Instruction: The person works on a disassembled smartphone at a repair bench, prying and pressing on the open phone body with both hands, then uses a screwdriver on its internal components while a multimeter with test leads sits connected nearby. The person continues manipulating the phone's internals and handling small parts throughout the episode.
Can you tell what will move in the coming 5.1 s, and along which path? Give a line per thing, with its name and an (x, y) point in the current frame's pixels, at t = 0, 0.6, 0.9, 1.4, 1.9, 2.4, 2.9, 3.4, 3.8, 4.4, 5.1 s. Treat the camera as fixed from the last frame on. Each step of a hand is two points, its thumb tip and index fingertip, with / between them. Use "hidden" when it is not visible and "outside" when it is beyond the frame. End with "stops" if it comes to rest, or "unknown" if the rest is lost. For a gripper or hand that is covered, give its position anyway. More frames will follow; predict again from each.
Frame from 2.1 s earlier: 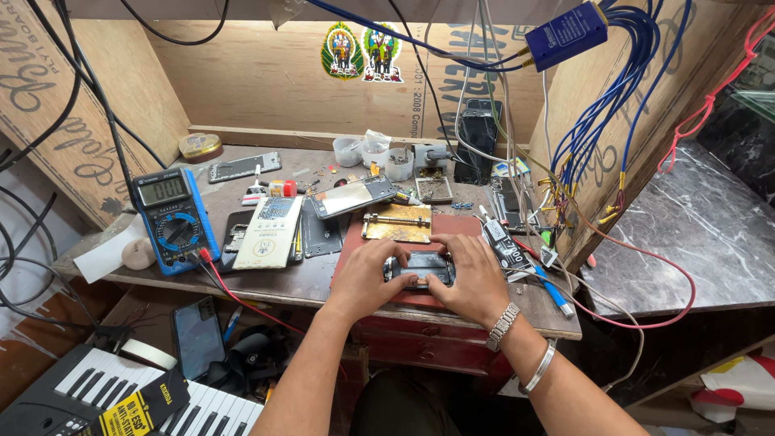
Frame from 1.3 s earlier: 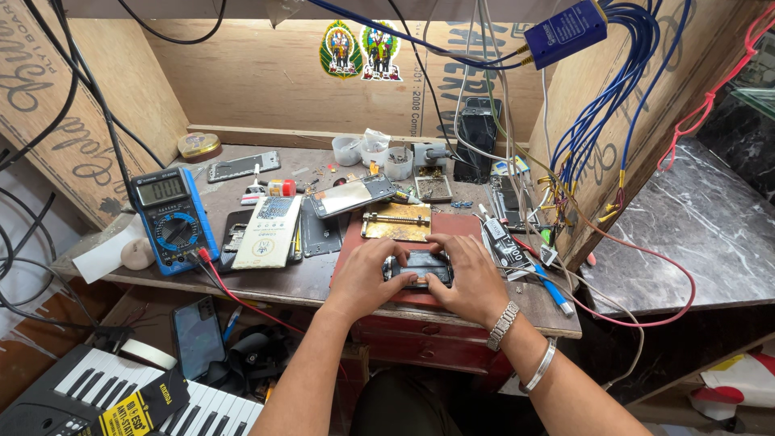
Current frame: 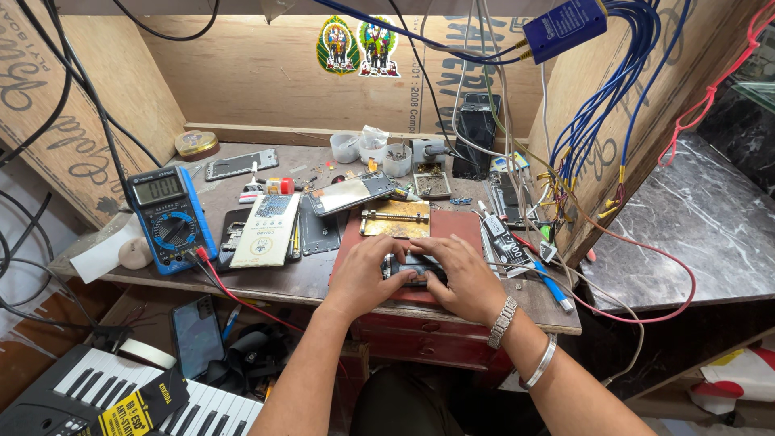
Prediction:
right hand: (428, 276)/(417, 241) (428, 277)/(417, 246) (428, 276)/(415, 244) (428, 274)/(416, 245) (428, 274)/(416, 246) (427, 289)/(414, 257) (429, 286)/(416, 256) (432, 284)/(419, 253) stops

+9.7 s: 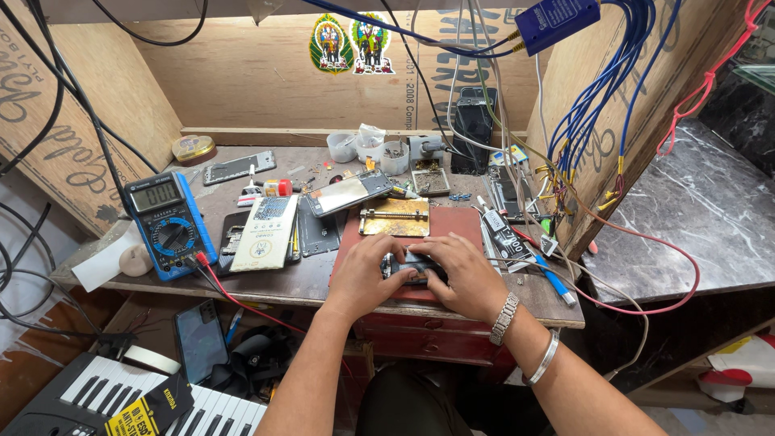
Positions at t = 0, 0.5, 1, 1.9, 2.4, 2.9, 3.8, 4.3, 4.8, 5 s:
left hand: (414, 274)/(396, 260) (412, 272)/(395, 258) (361, 232)/(352, 234) (362, 237)/(357, 234) (368, 239)/(358, 235) (404, 267)/(390, 252) (405, 282)/(392, 257) stops

